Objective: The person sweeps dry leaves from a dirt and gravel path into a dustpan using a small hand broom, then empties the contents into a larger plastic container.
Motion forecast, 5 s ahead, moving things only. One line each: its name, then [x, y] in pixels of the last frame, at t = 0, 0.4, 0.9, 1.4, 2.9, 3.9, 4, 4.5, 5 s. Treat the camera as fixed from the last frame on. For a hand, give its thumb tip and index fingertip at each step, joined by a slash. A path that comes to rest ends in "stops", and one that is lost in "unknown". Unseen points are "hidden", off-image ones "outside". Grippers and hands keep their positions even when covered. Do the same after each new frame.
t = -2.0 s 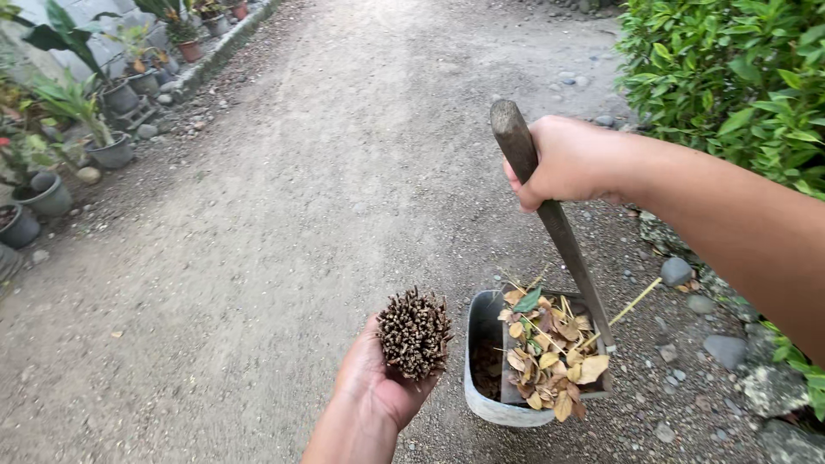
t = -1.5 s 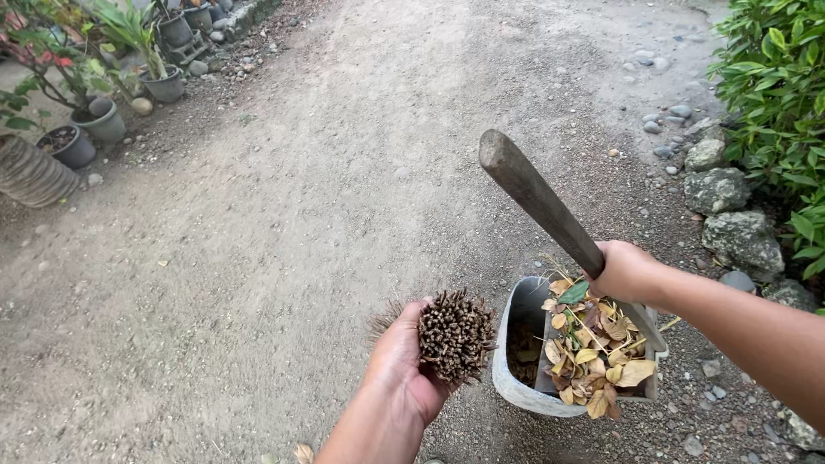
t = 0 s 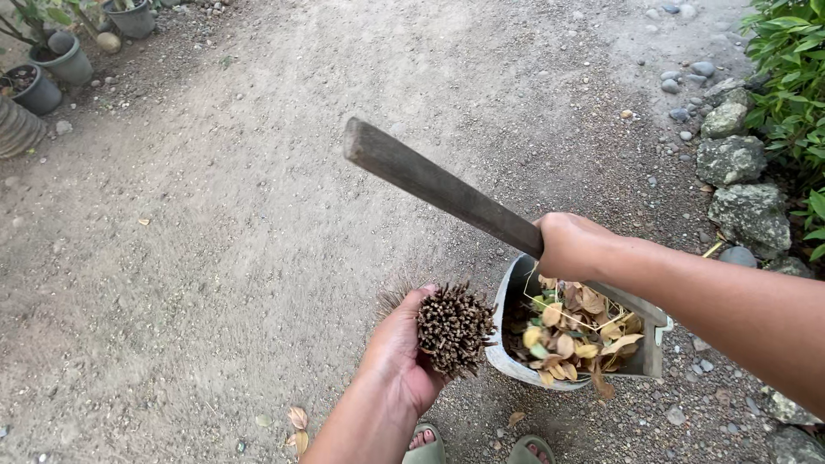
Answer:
stick hand broom with black band: [452, 329] [450, 330] [451, 336] [454, 341] [414, 376] outside outside outside outside
metal dustpan with long wooden handle: [619, 329] [619, 336] [614, 322] [618, 324] [593, 363] outside outside outside outside
pile of dry leaves and long stalks: [574, 333] [573, 332] [558, 330] [549, 327] [529, 294] stops
left hand: [428, 290]/[443, 301] [428, 287]/[444, 294] [431, 293]/[449, 301] [435, 303]/[456, 313] [397, 333]/[413, 344] outside outside outside outside
right hand: [551, 267]/[532, 249] [544, 274]/[531, 260] [557, 262]/[535, 256] [560, 276]/[537, 260] [668, 284]/[674, 261] outside/[754, 455] outside outside outside

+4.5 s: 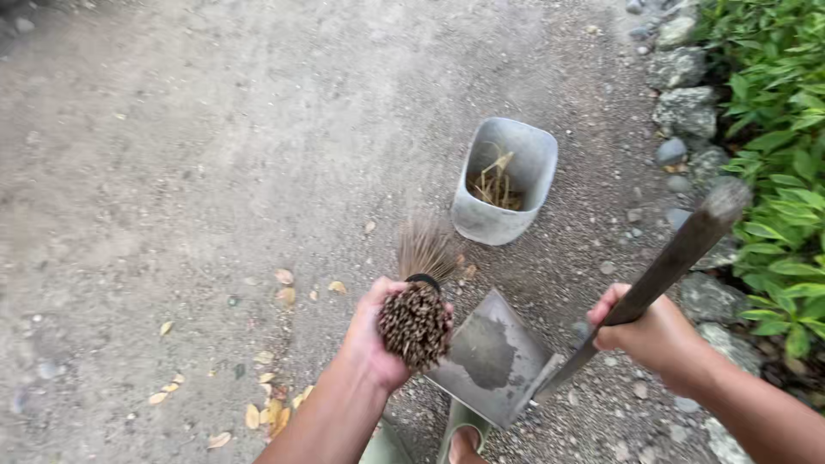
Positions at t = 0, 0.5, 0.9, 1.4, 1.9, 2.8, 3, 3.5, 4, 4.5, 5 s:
stick hand broom with black band: [416, 313] [424, 339] [363, 325] [336, 243] [359, 283] [284, 253] [270, 300] [205, 334] [128, 270] [94, 414] [1, 365]
metal dustpan with long wooden handle: [495, 360] [496, 348] [481, 344] [440, 316] [447, 318] [423, 309] [423, 308] [354, 302] [283, 304] [261, 298] [219, 310]
left hand: [400, 285]/[426, 289] [409, 337]/[443, 343] [343, 309]/[363, 303] [310, 231]/[342, 223] [343, 265]/[378, 268] [246, 252]/[276, 231] [234, 293]/[273, 271] [172, 336]/[211, 306] [155, 291]/[156, 301] outside/[64, 460] [29, 384]/[8, 406]
right hand: [593, 339]/[595, 317] [582, 366]/[586, 350] [568, 356]/[573, 341] [523, 328]/[521, 311] [526, 348]/[528, 333] [512, 345]/[510, 328] [503, 329]/[502, 313] [446, 309]/[441, 292] [370, 290]/[362, 271] [343, 273]/[336, 256] [303, 273]/[291, 256]

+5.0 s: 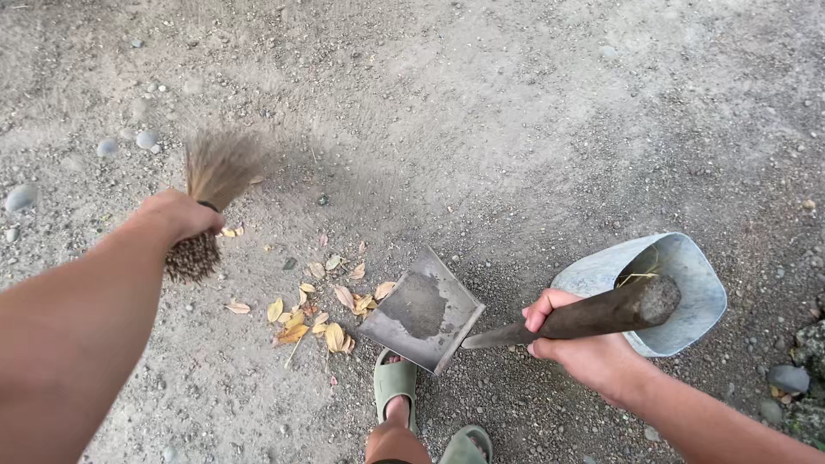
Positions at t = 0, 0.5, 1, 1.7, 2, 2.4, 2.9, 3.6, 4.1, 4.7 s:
stick hand broom with black band: [213, 191] [202, 332] [235, 336] [324, 359] [293, 412] [332, 381] [380, 429] [458, 438] outside [336, 427]
metal dustpan with long wooden handle: [424, 312] [426, 305] [429, 299] [483, 305] [484, 297] [483, 287] [485, 287] [502, 282] [489, 292] [481, 288]
pile of yellow and brown dry leaves: [316, 316] [316, 316] [316, 316] [374, 323] [384, 312] [384, 312] [384, 312] [426, 315] [424, 327] [424, 327]
left hand: [224, 227]/[196, 227] [187, 407]/[167, 376] [246, 380]/[237, 388] [349, 404]/[321, 399] [329, 459]/[299, 453] [362, 421]/[338, 426] [400, 430]/[410, 433] [443, 441]/[456, 436] outside [370, 421]/[359, 440]
right hand: [530, 352]/[534, 331] [536, 312]/[539, 293] [549, 303]/[549, 283] [566, 275]/[563, 258] [558, 256]/[554, 242] [556, 251]/[551, 237] [549, 247]/[543, 236] [539, 242]/[530, 232] [521, 240]/[511, 233] [507, 227]/[495, 220]

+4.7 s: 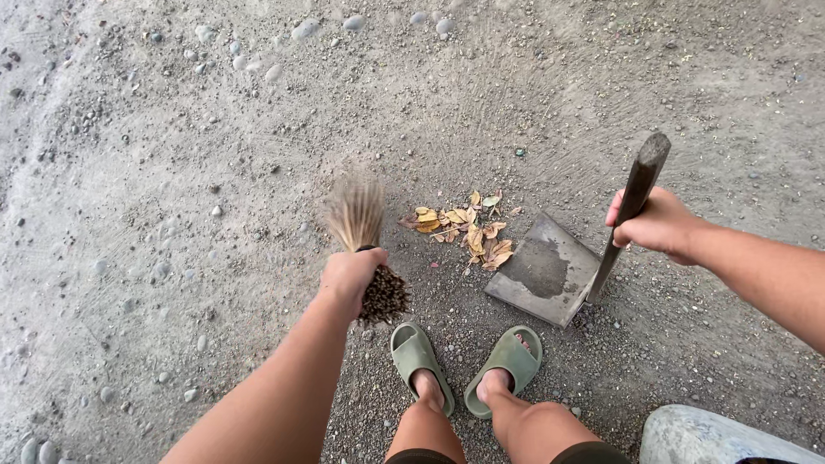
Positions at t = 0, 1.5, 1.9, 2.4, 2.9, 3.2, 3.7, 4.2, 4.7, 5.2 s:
stick hand broom with black band: [363, 245] [439, 231] [465, 300] [495, 329] [393, 283] [376, 269] [433, 325] [460, 399] outside outside
metal dustpan with long wooden handle: [545, 272] [557, 267] [574, 275] [583, 278] [543, 282] [541, 304] [552, 403] [577, 455] outside outside
pile of yellow and brown dry leaves: [467, 231] [531, 255] [572, 266] [588, 280] [523, 288] [522, 307] [534, 409] outside outside outside
left hand: [383, 261]/[370, 270] [446, 270]/[424, 257] [433, 354]/[418, 315] [486, 383]/[455, 341] [369, 311]/[375, 328] [363, 287]/[364, 299] [442, 364]/[434, 360] [455, 448]/[447, 442] outside outside
right hand: [616, 241]/[610, 226] [642, 266]/[644, 252] [635, 258]/[639, 244] [628, 264]/[630, 249] [662, 324]/[671, 310] [674, 378]/[689, 364] [674, 459]/[686, 440] outside/[676, 458] outside outside

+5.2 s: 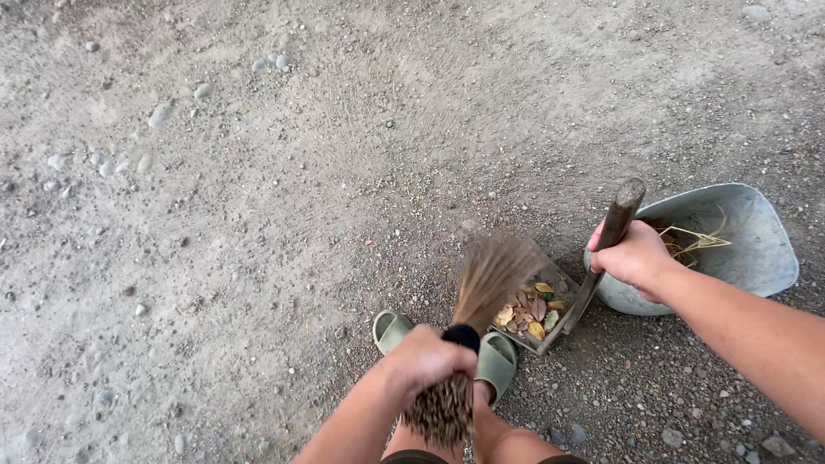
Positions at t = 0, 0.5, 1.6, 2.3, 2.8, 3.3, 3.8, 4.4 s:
stick hand broom with black band: [468, 326] [308, 262] [478, 305] [415, 152] [469, 114] [497, 62] [542, 27] [558, 69]
metal dustpan with long wooden handle: [536, 299] [518, 300] [553, 351] [522, 301] [473, 271] [459, 132] [501, 71] [646, 144]
pile of yellow and brown dry leaves: [531, 309] [507, 306] [538, 357] [506, 297] [456, 259] [444, 120] [497, 49] [627, 127]
left hand: [473, 368]/[460, 371] [323, 288]/[319, 296] [473, 309]/[473, 317] [422, 144]/[421, 152] [492, 89]/[489, 107] [531, 38]/[526, 58] [578, 6]/[569, 25] [590, 43]/[582, 67]
right hand: [593, 267]/[594, 250] [635, 307]/[637, 290] [659, 382]/[676, 367] [666, 424]/[701, 425] [639, 399]/[683, 419] [640, 125]/[642, 183] outside unknown

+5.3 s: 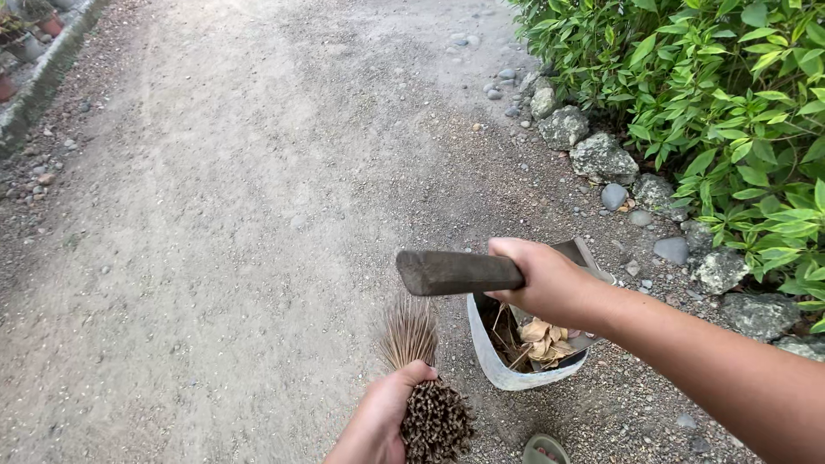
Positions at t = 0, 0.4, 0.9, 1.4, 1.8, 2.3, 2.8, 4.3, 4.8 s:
stick hand broom with black band: [428, 400] [462, 402] [389, 337] [396, 319] [366, 288] [387, 297] [384, 278] [410, 291] [453, 275]
metal dustpan with long wooden handle: [574, 264] [559, 266] [551, 316] [540, 315] [536, 308] [548, 312] [564, 320] [561, 308] [610, 346]
pile of yellow and brown dry leaves: [545, 342] [550, 344] [538, 329] [526, 328] [523, 326] [532, 317] [526, 345] [516, 339] [516, 339]
left hand: [431, 372]/[434, 379] [461, 365]/[468, 375] [372, 319]/[399, 315] [415, 338]/[422, 345] [391, 363]/[337, 289] [409, 379]/[363, 304] [409, 381]/[371, 325] [415, 397]/[380, 319] [457, 368]/[420, 290]
right hand: [487, 296]/[501, 284] [527, 310]/[523, 306] [547, 285]/[539, 279] [540, 289]/[531, 288] [527, 278]/[523, 274] [511, 275]/[491, 280] [524, 296]/[496, 296] [555, 250]/[551, 242] [683, 252]/[689, 238]

